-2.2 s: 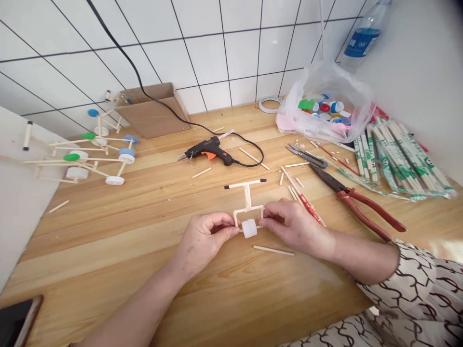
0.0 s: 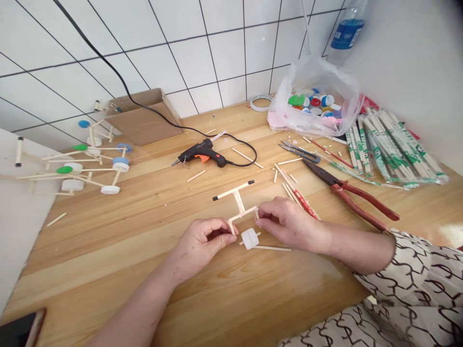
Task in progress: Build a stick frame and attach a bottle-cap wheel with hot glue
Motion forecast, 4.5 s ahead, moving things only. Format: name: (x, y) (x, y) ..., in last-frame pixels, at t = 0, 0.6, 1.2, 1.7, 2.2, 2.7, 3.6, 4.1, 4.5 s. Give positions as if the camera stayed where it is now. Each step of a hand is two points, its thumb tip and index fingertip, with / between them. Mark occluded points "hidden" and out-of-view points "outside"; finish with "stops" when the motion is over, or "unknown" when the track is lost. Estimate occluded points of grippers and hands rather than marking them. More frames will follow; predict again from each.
wooden stick fork frame with black-tipped handlebar: (242, 211) (240, 210) (235, 221) (231, 228) (223, 230) (211, 218) (208, 216) (213, 229) (215, 234)
white bottle-cap wheel on a short axle: (250, 239) (250, 239) (250, 239) (250, 239) (250, 239) (245, 237) (253, 217) (250, 216) (245, 217)
left hand: (237, 236)/(239, 241) (237, 237)/(237, 240) (243, 266)/(239, 205) (247, 289)/(247, 210) (231, 287)/(244, 217) (229, 258)/(230, 203) (231, 247)/(224, 199) (243, 250)/(226, 206) (245, 248)/(226, 207)
right hand: (258, 221)/(264, 228) (257, 221)/(263, 229) (253, 223)/(256, 231) (252, 227)/(258, 239) (249, 235)/(246, 239) (257, 241)/(249, 236) (254, 230)/(252, 221) (251, 215)/(251, 223) (248, 214)/(242, 230)

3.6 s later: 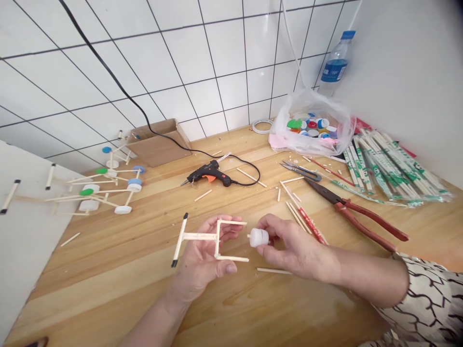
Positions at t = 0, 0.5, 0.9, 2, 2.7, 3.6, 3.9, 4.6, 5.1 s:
wooden stick fork frame with black-tipped handlebar: (216, 237) (220, 250) (222, 256) (221, 253) (221, 256) (222, 256) (221, 254) (217, 246) (214, 236)
white bottle-cap wheel on a short axle: (258, 237) (255, 236) (251, 238) (250, 241) stops
left hand: (238, 269)/(230, 219) (249, 273)/(232, 226) (251, 270)/(233, 227) (252, 270)/(231, 230) (253, 271)/(232, 230) (253, 272)/(232, 231) (252, 269)/(232, 230) (246, 269)/(228, 226) (236, 261)/(229, 216)
right hand: (260, 251)/(258, 241) (257, 235)/(256, 244) (253, 234)/(248, 251) (254, 238)/(246, 252) (255, 238)/(246, 255) (255, 238)/(249, 257) (255, 237)/(249, 257) (255, 290)/(247, 231) (260, 262)/(251, 225)

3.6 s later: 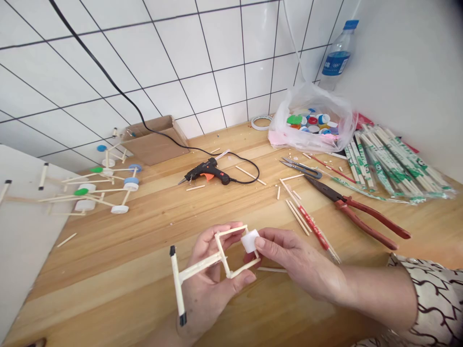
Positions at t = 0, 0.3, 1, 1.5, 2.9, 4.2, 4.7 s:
wooden stick fork frame with black-tipped handlebar: (219, 256) (219, 255) (215, 247) (212, 237) (214, 239) (206, 231) (203, 233)
white bottle-cap wheel on a short axle: (250, 241) (250, 241) (250, 241) (247, 242) (250, 245) (221, 300) (212, 338)
left hand: (252, 273)/(230, 231) (251, 270)/(230, 230) (245, 270)/(226, 225) (234, 263)/(227, 215) (238, 266)/(232, 223) (228, 255)/(222, 216) (224, 258)/(221, 217)
right hand: (254, 238)/(248, 258) (254, 237)/(248, 257) (254, 292)/(246, 230) (259, 262)/(249, 225) (255, 258)/(244, 241) (257, 271)/(247, 266) (229, 334)/(214, 320)

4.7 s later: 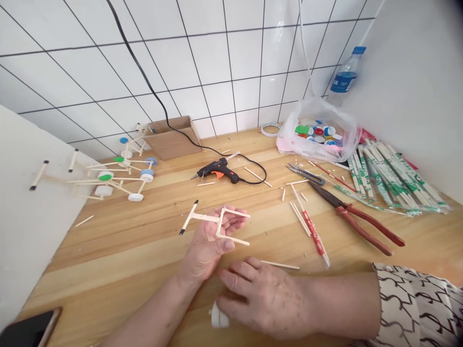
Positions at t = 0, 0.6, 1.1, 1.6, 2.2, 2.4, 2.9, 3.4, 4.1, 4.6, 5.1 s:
wooden stick fork frame with black-tipped handlebar: (218, 221) (227, 214) (229, 213) (241, 226) (244, 224) (247, 230) (248, 226) (247, 226) (252, 216) (239, 204) (235, 201)
white bottle-cap wheel on a short axle: (219, 315) (218, 331) (241, 305) (241, 305) (241, 305) (241, 305) (241, 305) (241, 305) (241, 305) (241, 305) (235, 320)
left hand: (236, 242)/(234, 209) (223, 234)/(248, 212) (216, 220)/(251, 214) (232, 246)/(260, 227) (236, 225)/(239, 226) (239, 228)/(241, 229) (237, 227)/(241, 233) (234, 227)/(239, 234) (238, 227)/(238, 234) (237, 223)/(232, 229) (237, 223)/(233, 227)
right hand: (234, 315)/(220, 303) (233, 345)/(215, 343) (254, 294)/(253, 281) (254, 226)/(255, 237) (254, 228)/(260, 237) (253, 225)/(260, 240) (254, 228)/(261, 237) (251, 229)/(260, 239) (257, 218)/(266, 229) (262, 209)/(263, 227) (249, 306)/(246, 301)

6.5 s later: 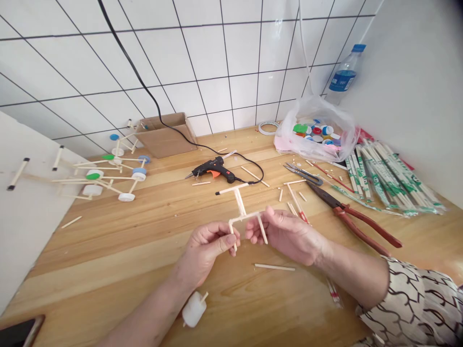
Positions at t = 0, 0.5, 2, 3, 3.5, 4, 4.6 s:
wooden stick fork frame with black-tipped handlebar: (243, 215) (229, 201) (245, 203) (244, 204) (244, 205) (242, 205) (230, 200)
white bottle-cap wheel on a short axle: (194, 309) (200, 335) (258, 231) (258, 232) (258, 231) (261, 233) (270, 217)
left hand: (240, 238)/(238, 241) (230, 226)/(228, 229) (246, 227)/(247, 232) (248, 227)/(248, 233) (250, 229)/(248, 236) (248, 229)/(247, 234) (240, 224)/(237, 225)
right hand: (263, 211)/(253, 231) (227, 342)/(209, 314) (267, 234)/(248, 228) (265, 237)/(250, 229) (264, 241)/(252, 229) (266, 244)/(262, 226) (271, 222)/(274, 210)

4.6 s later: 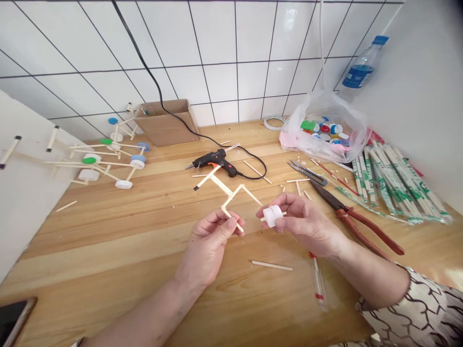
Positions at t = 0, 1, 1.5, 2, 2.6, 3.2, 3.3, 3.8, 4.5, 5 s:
wooden stick fork frame with black-tipped handlebar: (231, 195) (238, 202) (239, 205) (240, 205) (242, 204) (241, 207) (240, 209) (236, 216) (235, 220) (234, 220)
white bottle-cap wheel on a short axle: (273, 216) (265, 226) (264, 224) (264, 224) (266, 223) (268, 226) (266, 226) (264, 232) (263, 236) (262, 238)
left hand: (240, 221)/(237, 221) (246, 228)/(247, 227) (247, 233)/(248, 229) (249, 233)/(252, 234) (252, 232)/(253, 235) (254, 235)/(252, 220) (255, 235)/(251, 210) (251, 246)/(246, 198) (252, 255)/(250, 201) (252, 258)/(248, 204)
right hand: (273, 221)/(276, 208) (271, 228)/(262, 213) (270, 226)/(263, 213) (269, 226)/(263, 214) (272, 223)/(266, 215) (273, 226)/(261, 209) (272, 226)/(260, 208) (270, 230)/(256, 215) (268, 235)/(254, 221) (267, 236)/(251, 219)

